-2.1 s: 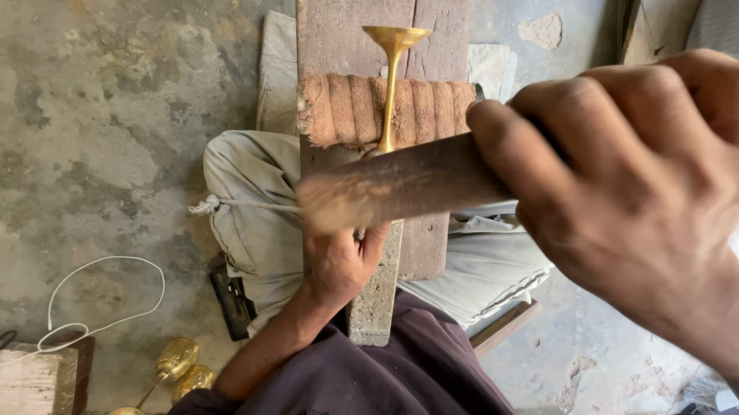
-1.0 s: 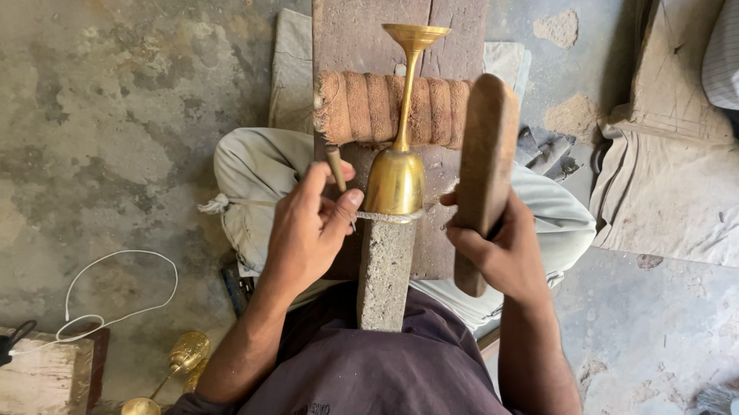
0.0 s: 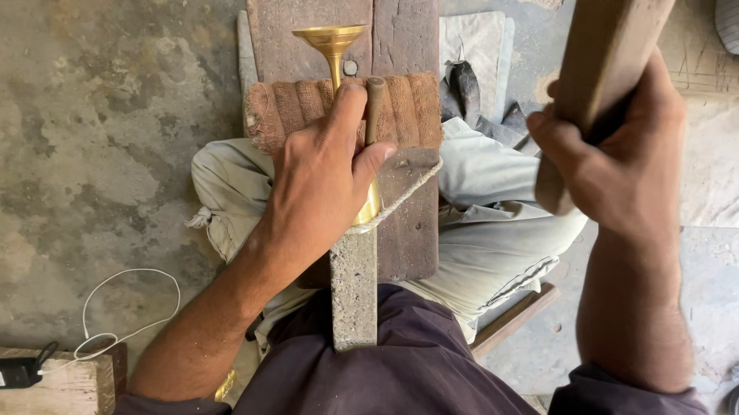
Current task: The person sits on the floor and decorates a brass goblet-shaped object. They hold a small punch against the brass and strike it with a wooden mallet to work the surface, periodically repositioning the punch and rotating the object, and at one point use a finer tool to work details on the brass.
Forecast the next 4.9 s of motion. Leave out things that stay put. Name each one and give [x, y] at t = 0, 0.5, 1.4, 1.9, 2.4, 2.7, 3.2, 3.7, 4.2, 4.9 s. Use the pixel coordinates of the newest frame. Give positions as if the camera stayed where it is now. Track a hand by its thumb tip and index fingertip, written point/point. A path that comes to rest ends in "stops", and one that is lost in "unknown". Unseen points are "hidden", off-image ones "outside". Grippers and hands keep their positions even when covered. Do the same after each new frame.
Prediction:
wooden mallet: [600, 81] [565, 60] [540, 110] [536, 178] [549, 202] [502, 222] [551, 136] [520, 196] [517, 239] [599, 253]
small metal punch: [373, 113] [396, 119] [430, 133] [442, 155] [439, 182] [441, 199] [407, 167] [418, 187] [413, 199] [389, 208]
left hand: [395, 147]/[369, 113] [403, 157]/[386, 123] [406, 161]/[411, 135] [409, 164]/[423, 149] [404, 184]/[432, 173] [412, 195]/[436, 185] [373, 173]/[398, 161] [385, 181]/[417, 170] [383, 196]/[414, 185] [357, 200]/[390, 197]
right hand: [546, 124]/[577, 69] [555, 111]/[560, 56] [533, 168]/[541, 127] [514, 228]/[530, 189] [503, 255]/[532, 229] [499, 259]/[537, 235] [539, 190]/[552, 152] [541, 242]/[567, 200] [509, 265]/[536, 237] [511, 282]/[557, 255]

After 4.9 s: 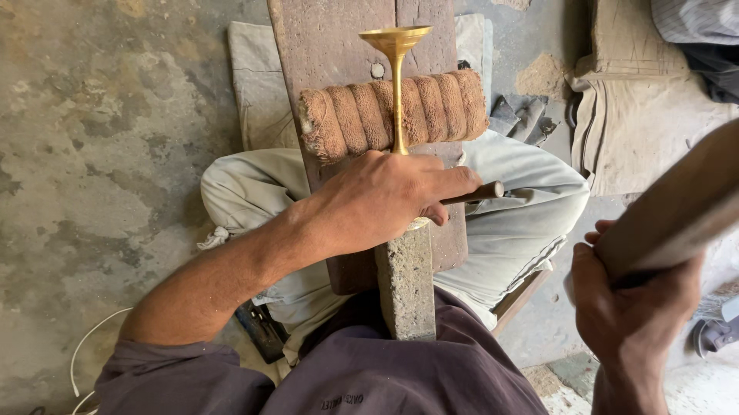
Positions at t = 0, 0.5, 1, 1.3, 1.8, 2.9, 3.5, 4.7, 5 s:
wooden mallet: [676, 207] [549, 220] [522, 145] [433, 127] [605, 43] [439, 35] outside [375, 32] [410, 85]
small metal punch: [471, 195] [438, 201] [324, 164] [326, 180] [360, 123] [359, 127] [349, 149] [364, 173] [380, 169]
left hand: [436, 191]/[472, 184] [430, 217]/[454, 183] [359, 181]/[343, 167] [353, 187]/[335, 171] [385, 145]/[368, 116] [388, 147]/[365, 138] [384, 161]/[361, 156] [398, 185]/[379, 183] [405, 187]/[391, 177]
right hand: [589, 247]/[636, 215] [595, 254]/[631, 216] [484, 205]/[516, 188] [412, 198]/[441, 162] [553, 149]/[583, 91] [508, 5]/outside outside [462, 44]/outside [506, 50]/[443, 17]

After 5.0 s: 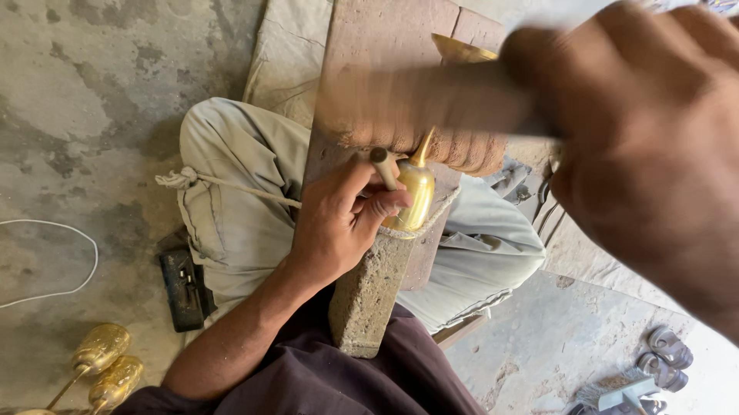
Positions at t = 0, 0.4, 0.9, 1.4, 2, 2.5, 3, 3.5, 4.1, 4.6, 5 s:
wooden mallet: [462, 101] [438, 123] [439, 181] [515, 200] [462, 211] [489, 188] [576, 132] [503, 124] [597, 114] [543, 164] [537, 189]
small metal punch: [388, 172] [363, 186] [377, 199] [389, 209] [361, 178] [358, 181] [384, 174] [398, 164] [429, 176] [443, 189] [449, 166]
left hand: [406, 198]/[395, 183] [398, 201]/[377, 196] [405, 215]/[390, 208] [417, 224]/[400, 216] [392, 207]/[377, 191] [382, 206]/[365, 181] [420, 190]/[392, 175] [430, 185]/[403, 175] [451, 198]/[428, 187] [458, 206]/[438, 188] [462, 220]/[455, 196]
right hand: [560, 106]/[524, 51] [544, 125]/[505, 74] [555, 158]/[530, 118] [611, 223]/[601, 175] [496, 248]/[496, 212] [460, 241]/[473, 200] [606, 189]/[636, 154] [607, 111]/[585, 79] [611, 155]/[620, 101] [628, 193]/[627, 146] [611, 200]/[613, 172]

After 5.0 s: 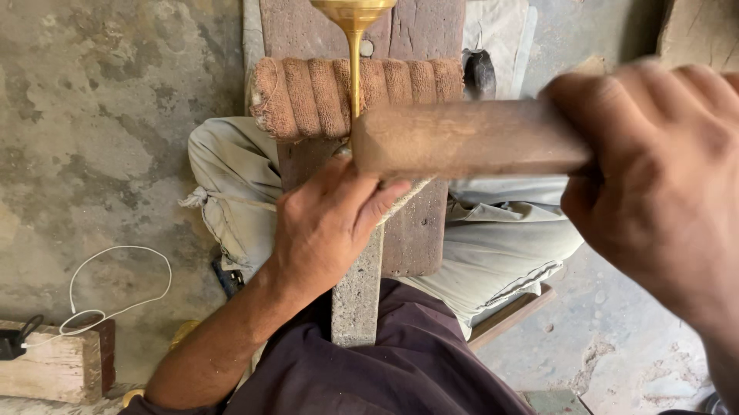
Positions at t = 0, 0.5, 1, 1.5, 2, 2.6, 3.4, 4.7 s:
wooden mallet: [485, 138] [610, 152] [599, 204] [593, 186] [526, 155] [610, 126] [563, 157] [407, 92]
small metal punch: [364, 135] [354, 95] [434, 151] [414, 151] [375, 156] [351, 167] [271, 144] [338, 158]
left hand: [404, 193]/[387, 167] [377, 139]/[354, 97] [402, 152]/[447, 134] [370, 146]/[411, 140] [364, 179]/[374, 138] [352, 202]/[358, 149] [304, 162]/[287, 149] [367, 174]/[341, 168]
right hand: [592, 131]/[575, 92] [576, 194]/[619, 161] [542, 214]/[583, 179] [541, 197]/[577, 171] [553, 191]/[579, 146] [555, 203]/[573, 176] [584, 196]/[598, 154] [558, 110]/[513, 36]

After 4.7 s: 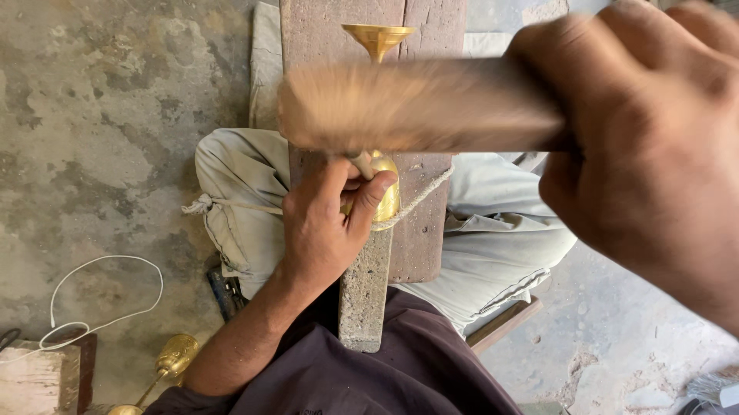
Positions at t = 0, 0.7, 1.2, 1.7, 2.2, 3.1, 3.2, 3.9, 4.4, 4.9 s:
wooden mallet: [439, 106] [475, 124] [505, 172] [564, 201] [609, 180] [500, 170] [604, 137] [542, 192] [580, 213] [517, 182]
small metal punch: [364, 164] [382, 171] [393, 188] [389, 119] [445, 165] [391, 170] [389, 170] [367, 123] [451, 175] [449, 173]
left hand: [389, 179]/[365, 173] [404, 187]/[381, 174] [411, 195]/[401, 161] [394, 158]/[386, 123] [396, 163]/[447, 145] [386, 201]/[400, 157] [384, 203]/[397, 161] [380, 167]/[373, 135] [429, 197]/[447, 162] [425, 194]/[448, 162]
right hand: [562, 124]/[531, 65] [578, 160]/[567, 99] [594, 193]/[594, 146] [555, 232]/[590, 199] [530, 224]/[563, 194] [538, 211]/[558, 168] [540, 211]/[563, 171] [559, 242]/[593, 198] [552, 270]/[588, 232] [533, 222]/[564, 188]

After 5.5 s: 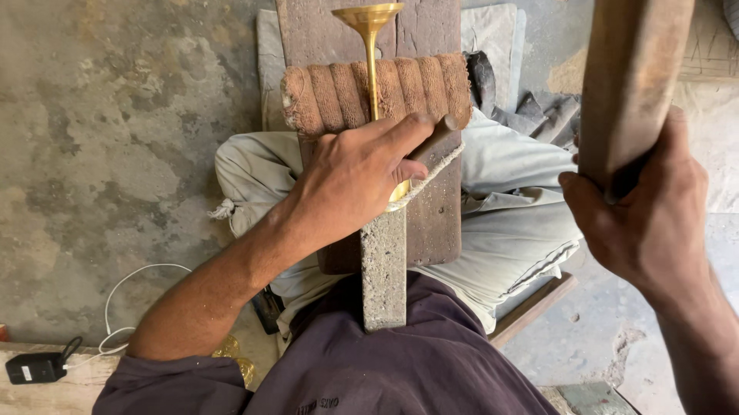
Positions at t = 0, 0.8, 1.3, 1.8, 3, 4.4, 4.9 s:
wooden mallet: [629, 92] [558, 111] [574, 95] [524, 120] [367, 58] [498, 108] [617, 99]
small metal punch: [431, 141] [417, 145] [407, 152] [342, 141] [333, 144] [382, 160] [410, 115]
left hand: [424, 165]/[426, 131] [416, 174]/[414, 136] [410, 178]/[402, 140] [368, 160]/[357, 149] [358, 160]/[345, 151] [397, 180]/[387, 144] [413, 148]/[406, 107]
right hand: [582, 170]/[620, 119] [582, 156]/[598, 102] [583, 140]/[591, 93] [588, 139]/[577, 74] [450, 10]/outside [569, 108]/[556, 45] [590, 188]/[634, 156]

